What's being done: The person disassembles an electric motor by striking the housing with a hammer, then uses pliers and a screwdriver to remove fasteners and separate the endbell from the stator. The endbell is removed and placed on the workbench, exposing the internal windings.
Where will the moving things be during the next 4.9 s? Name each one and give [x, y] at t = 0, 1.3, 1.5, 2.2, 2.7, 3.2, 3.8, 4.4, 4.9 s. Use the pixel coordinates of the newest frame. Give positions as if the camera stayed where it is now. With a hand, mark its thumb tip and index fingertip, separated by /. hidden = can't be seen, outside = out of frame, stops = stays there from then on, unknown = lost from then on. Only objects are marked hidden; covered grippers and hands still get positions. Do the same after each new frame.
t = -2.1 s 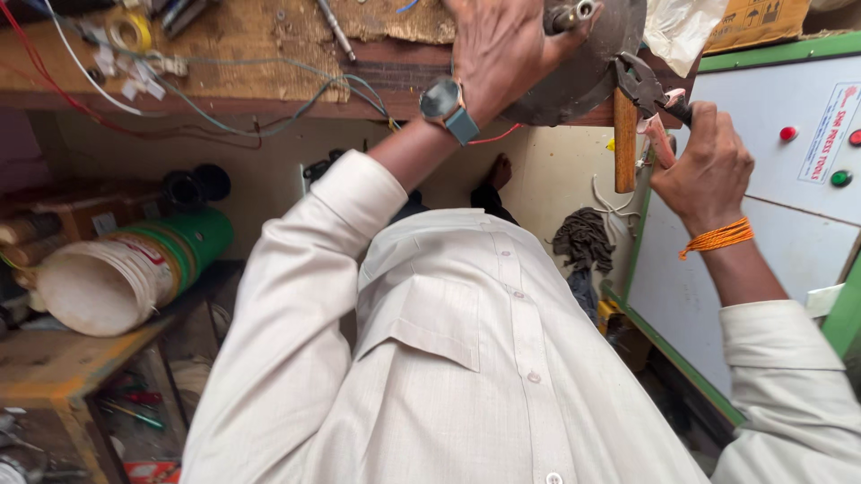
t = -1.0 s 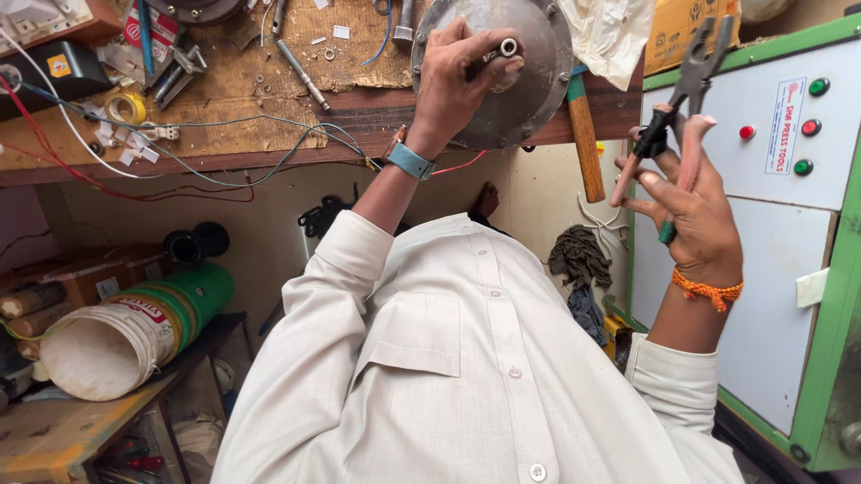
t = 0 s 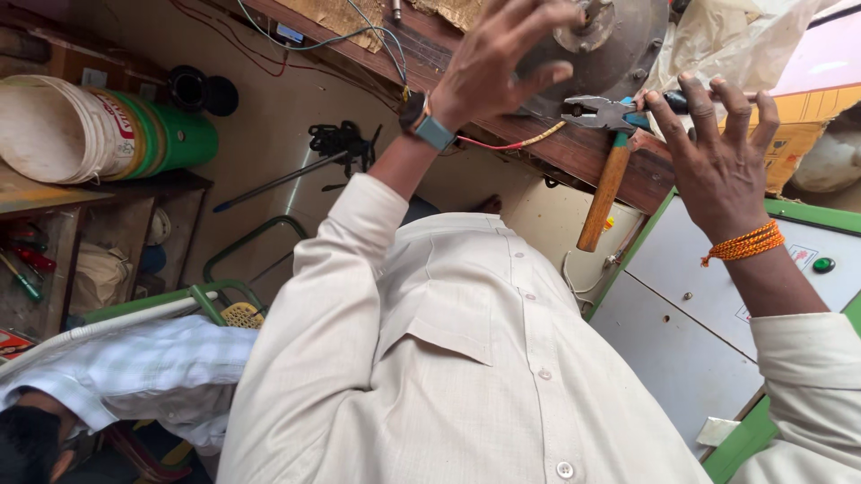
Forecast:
round grey metal motor housing: [595, 43] [565, 74] [552, 74] [545, 32] [556, 38] [565, 56] [563, 46] [563, 53] [572, 93]
pink-handled pliers: [630, 116] [618, 171] [594, 180] [583, 218] [571, 274] [623, 237] [628, 198] [592, 172] [600, 188]
left hand: [562, 95]/[565, 50] [586, 54]/[563, 24] [578, 51]/[561, 8] [571, 49]/outside [563, 51]/[581, 26] [576, 65]/outside [546, 133]/[563, 124] [544, 134]/[566, 108] [580, 78]/[577, 58]
right hand: [650, 142]/[656, 100] [612, 197]/[656, 214] [578, 202]/[612, 226] [537, 243]/[574, 225] [575, 272]/[572, 264] [588, 257]/[604, 232] [577, 241]/[605, 202] [594, 204]/[624, 161] [597, 218]/[634, 181]

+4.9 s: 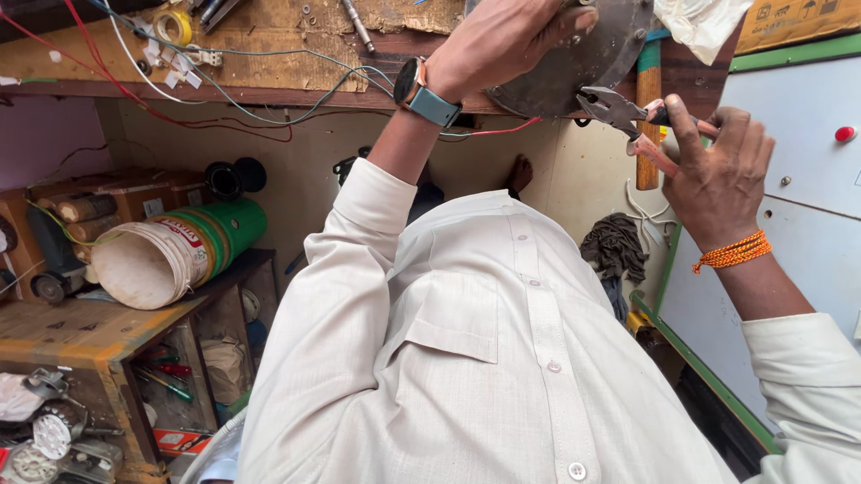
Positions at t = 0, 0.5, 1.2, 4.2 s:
round grey metal motor housing: [572, 47] [580, 42] [593, 34] [591, 64]
pink-handled pliers: [639, 124] [616, 153] [667, 89] [697, 99]
right hand: [648, 154]/[675, 104] [615, 179]/[654, 150] [693, 110]/[692, 48] [699, 131]/[727, 104]

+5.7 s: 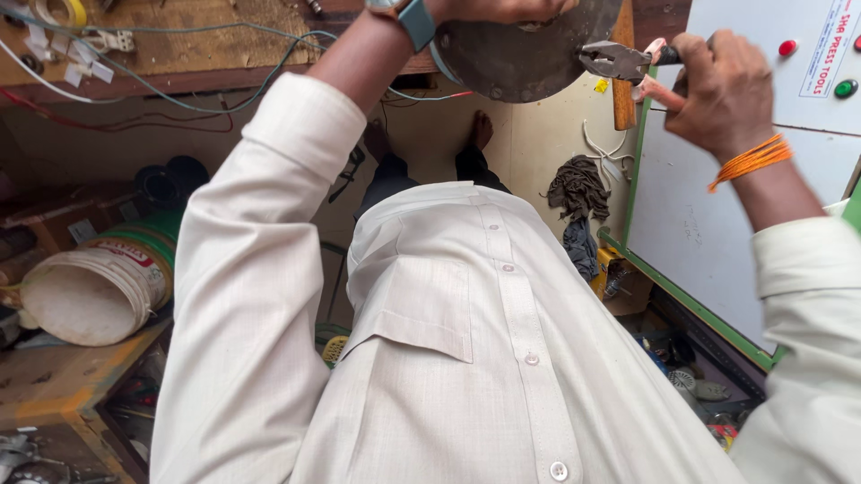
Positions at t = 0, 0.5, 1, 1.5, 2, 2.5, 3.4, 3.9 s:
round grey metal motor housing: hidden [546, 43] [533, 20] outside outside outside outside outside
pink-handled pliers: [643, 67] [610, 68] [636, 60] outside outside stops
right hand: [642, 87]/[681, 54] [590, 126]/[635, 95] [596, 87]/[634, 60] outside outside outside outside unknown

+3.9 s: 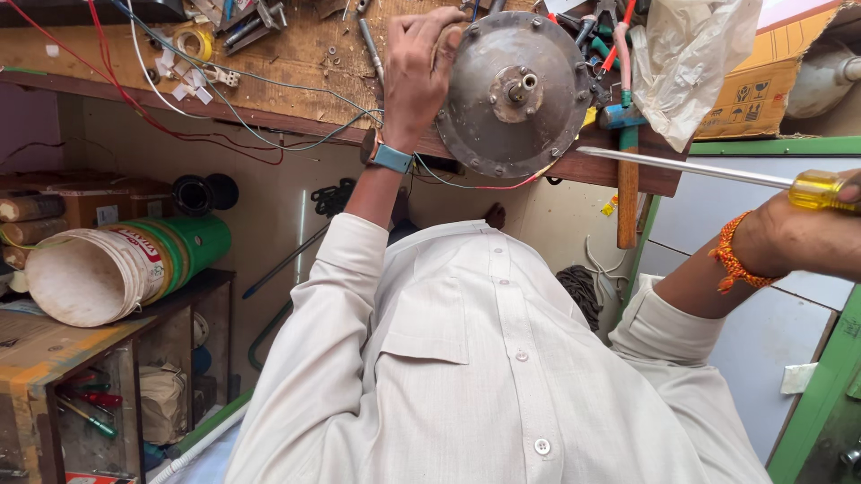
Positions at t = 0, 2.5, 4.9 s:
round grey metal motor housing: [513, 95] [515, 78] [502, 90]
left hand: [462, 42]/[465, 18] [557, 107]/[551, 83] [544, 121]/[539, 96]

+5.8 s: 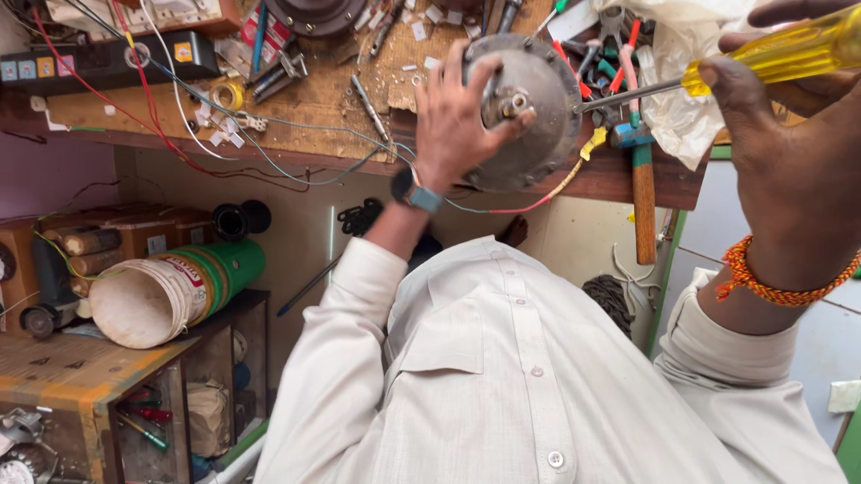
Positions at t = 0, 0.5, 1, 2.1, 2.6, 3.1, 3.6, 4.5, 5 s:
round grey metal motor housing: [518, 112] [520, 118] [511, 112] [532, 140] [544, 149] [543, 125] [522, 110] [530, 114] [543, 123]
yellow-handled screwdriver: [706, 77] [703, 175] [683, 194] hidden hidden hidden [692, 162] [717, 178] [715, 169]
left hand: [533, 120]/[496, 62] [521, 138]/[520, 123] [550, 166]/[564, 151] [561, 134]/[543, 74] [565, 150]/[571, 84] [566, 107]/[542, 61] [574, 162]/[572, 143] [563, 134]/[568, 111] [576, 150]/[572, 125]
right hand: [730, 99]/[772, 56] [721, 159]/[807, 125] [853, 233]/[755, 163] unknown

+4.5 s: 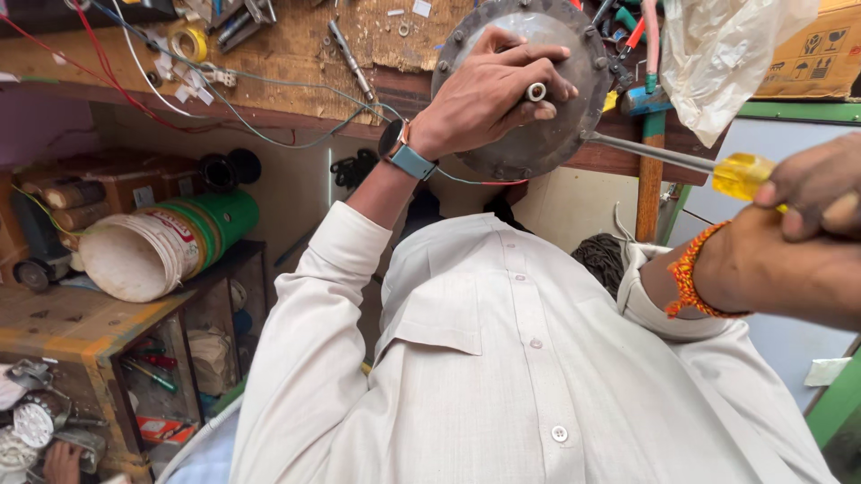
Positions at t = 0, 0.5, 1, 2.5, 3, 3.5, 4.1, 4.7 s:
round grey metal motor housing: [522, 91] [536, 102] [523, 100] [546, 91] [538, 83] [530, 54] [528, 76] [530, 85]
yellow-handled screwdriver: [724, 171] [722, 164] [719, 156] [748, 94] [760, 110] [717, 172] [808, 139] [839, 82]
left hand: [557, 117]/[566, 90] [570, 137]/[568, 107] [553, 107]/[561, 77] [569, 64]/[572, 29] [553, 57]/[556, 37] [456, 7]/outside outside [604, 51]/[632, 29]

